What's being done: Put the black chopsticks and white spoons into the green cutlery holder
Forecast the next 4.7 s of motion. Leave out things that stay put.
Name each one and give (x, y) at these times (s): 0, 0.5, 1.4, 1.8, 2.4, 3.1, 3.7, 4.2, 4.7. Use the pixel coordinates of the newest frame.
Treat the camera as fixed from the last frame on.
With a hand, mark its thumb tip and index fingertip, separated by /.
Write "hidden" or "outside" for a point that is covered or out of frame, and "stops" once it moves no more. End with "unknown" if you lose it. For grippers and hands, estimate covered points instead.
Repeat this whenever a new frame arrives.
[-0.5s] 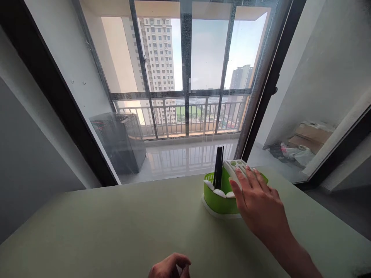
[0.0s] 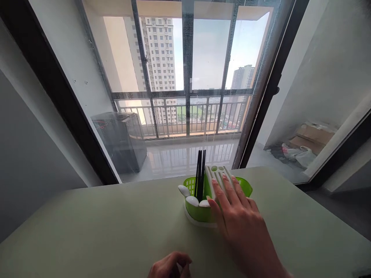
green cutlery holder: (216, 198) (205, 208) (203, 217) (205, 215) (204, 215) (203, 216) (203, 219) (205, 222) (205, 224)
bunch of black chopsticks: (200, 177) (200, 177) (200, 177) (183, 193) (181, 190) (159, 181) (92, 274) outside outside
right hand: (210, 201)/(212, 182) (198, 224)/(196, 200) (203, 235)/(191, 207) (201, 234)/(191, 206) (201, 232)/(191, 206) (193, 238)/(190, 208) (195, 241)/(190, 211) (196, 246)/(191, 214) (202, 247)/(192, 214)

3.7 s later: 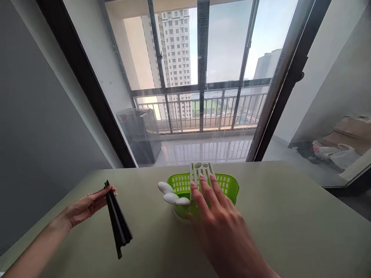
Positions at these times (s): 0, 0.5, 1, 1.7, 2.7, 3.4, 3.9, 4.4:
bunch of black chopsticks: (118, 219) (75, 267) outside stops
bunch of white spoons: (172, 197) (172, 197) (172, 197) (173, 200) (172, 191) (106, 264) (101, 273) (100, 277)
left hand: (114, 188)/(114, 188) (106, 231)/(96, 236) unknown
right hand: (194, 209)/(191, 186) (193, 211)/(191, 187) (199, 212)/(192, 187) (204, 213)/(192, 187) (204, 213)/(192, 187) (204, 213)/(192, 188) stops

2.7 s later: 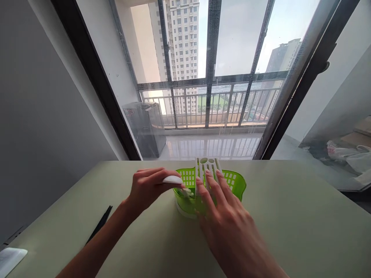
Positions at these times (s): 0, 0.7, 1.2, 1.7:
bunch of white spoons: (177, 184) (112, 248) (107, 255) (106, 260)
left hand: (183, 185)/(180, 182) (132, 222)/(118, 232) (130, 230)/(114, 240) (126, 231)/(117, 215)

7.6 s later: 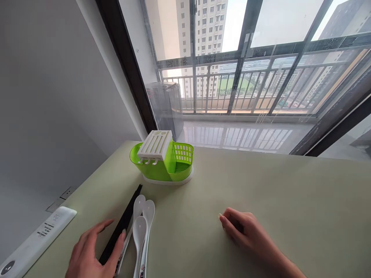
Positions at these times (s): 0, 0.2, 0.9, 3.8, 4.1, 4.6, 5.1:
bunch of black chopsticks: (121, 227) (121, 227) (121, 224) (220, 248) (222, 249) (228, 253) (234, 258)
left hand: (122, 234)/(111, 224) (117, 236)/(106, 224) (120, 231)/(110, 223) outside/(226, 242) unknown
right hand: (220, 218)/(232, 234) (220, 217)/(232, 234) (219, 217)/(233, 233) (232, 199)/(230, 206) stops

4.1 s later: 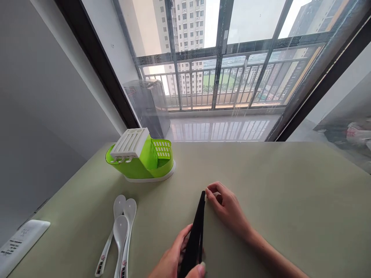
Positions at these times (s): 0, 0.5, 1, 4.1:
bunch of black chopsticks: (198, 236) (202, 238) (206, 241) (206, 241)
right hand: (206, 189)/(208, 196) (206, 190)/(207, 197) (207, 190)/(207, 197) (229, 172)/(226, 177)

